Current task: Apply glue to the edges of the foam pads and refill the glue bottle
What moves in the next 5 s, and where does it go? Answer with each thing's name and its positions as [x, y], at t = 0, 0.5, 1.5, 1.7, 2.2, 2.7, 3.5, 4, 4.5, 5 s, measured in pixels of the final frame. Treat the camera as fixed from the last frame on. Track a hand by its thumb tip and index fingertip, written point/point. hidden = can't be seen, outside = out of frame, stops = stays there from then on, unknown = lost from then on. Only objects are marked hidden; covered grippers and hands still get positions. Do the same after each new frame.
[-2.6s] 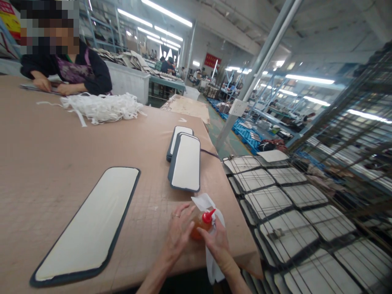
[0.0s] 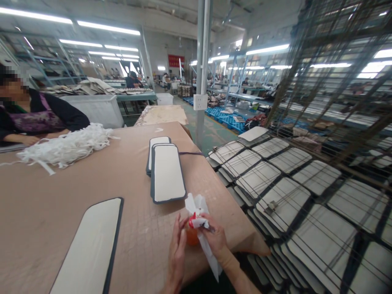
amber glue bottle with red nozzle: [192, 231] [188, 228] [173, 236] [173, 235] [169, 236] [172, 231] [164, 239] [165, 237] [163, 242] [163, 239]
white wiping cloth: [202, 225] [202, 230] [198, 229] [192, 222] [180, 222] [196, 229] [171, 218] [183, 234] [171, 218] [171, 224]
left hand: [185, 227]/[183, 215] [183, 227]/[173, 212] [180, 243]/[174, 220] [178, 240]/[171, 212] [169, 242]/[163, 218] [177, 239]/[165, 213] [165, 245]/[155, 220] [166, 237]/[148, 218] stops
right hand: [198, 225]/[196, 218] [197, 217]/[198, 216] [202, 211]/[201, 210] [191, 217]/[193, 207] [175, 235]/[175, 232] [202, 209]/[201, 211] [171, 235]/[168, 234] [182, 219]/[180, 218] [169, 233]/[168, 234] [168, 236]/[167, 234]

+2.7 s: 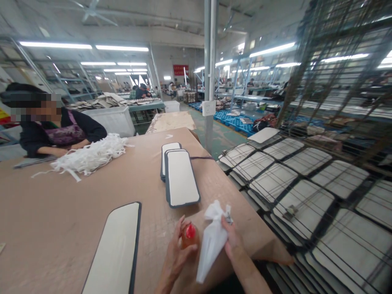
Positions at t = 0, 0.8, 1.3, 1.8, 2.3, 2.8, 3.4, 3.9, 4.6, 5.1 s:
amber glue bottle with red nozzle: [190, 236] [183, 243] [184, 242] [182, 246] [182, 243] [184, 245] [182, 246] [183, 243] stops
white wiping cloth: [214, 234] [189, 222] [201, 239] [188, 222] [189, 228] [191, 223] [190, 226] [190, 229] [201, 247] [192, 223]
left hand: [195, 244]/[182, 217] [184, 249]/[173, 225] [185, 241]/[166, 222] [182, 242]/[166, 222] [183, 242]/[168, 222] [189, 252]/[176, 222] [186, 248]/[173, 222] stops
right hand: [219, 214]/[217, 216] [190, 239]/[187, 238] [199, 224]/[196, 223] [188, 238]/[187, 238] [188, 241]/[186, 238] [190, 236]/[187, 238] [188, 237]/[188, 237] [184, 237]/[188, 236] [191, 226]/[192, 228] [193, 240]/[189, 240]

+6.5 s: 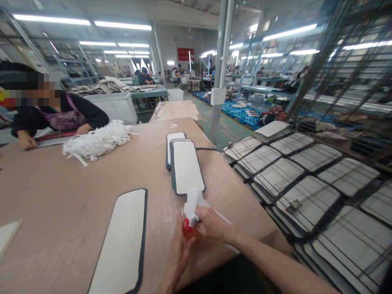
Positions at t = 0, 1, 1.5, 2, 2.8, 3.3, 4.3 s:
white wiping cloth: hidden [195, 212] [201, 234] [220, 195] [199, 220] [198, 214] [200, 220]
left hand: [191, 234]/[178, 210] [188, 231]/[168, 205] [190, 233]/[170, 216] [186, 236]/[170, 214] [188, 231]/[170, 215] [190, 235]/[175, 217] [189, 236]/[175, 217]

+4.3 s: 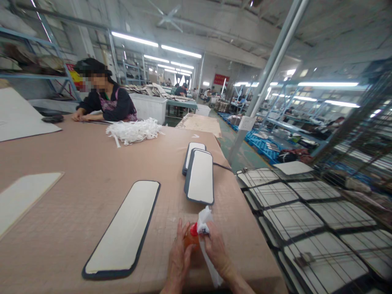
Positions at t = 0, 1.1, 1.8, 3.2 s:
amber glue bottle with red nozzle: [192, 236] [196, 233] [203, 231] [203, 234]
white wiping cloth: [205, 229] [209, 236] [215, 230] [210, 226]
left hand: [188, 242]/[180, 218] [195, 237]/[185, 218] [193, 239]/[180, 226] [196, 239]/[182, 220]
right hand: [204, 232]/[201, 235] [206, 229]/[207, 226] [217, 216]/[217, 218] [208, 218]/[209, 225]

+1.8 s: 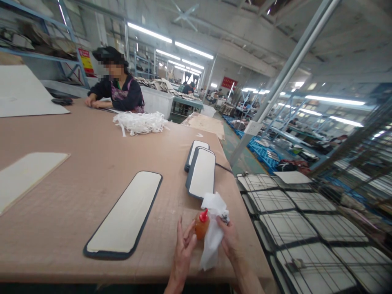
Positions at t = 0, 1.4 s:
right hand: [217, 214]/[216, 216] [208, 213]/[209, 220]

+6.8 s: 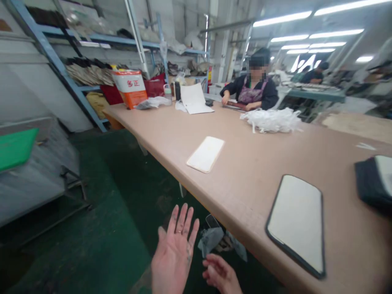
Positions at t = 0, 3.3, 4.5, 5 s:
cream foam pad with dark edging: [384, 176] outside outside outside
left hand: [161, 228]/[177, 207] outside outside outside

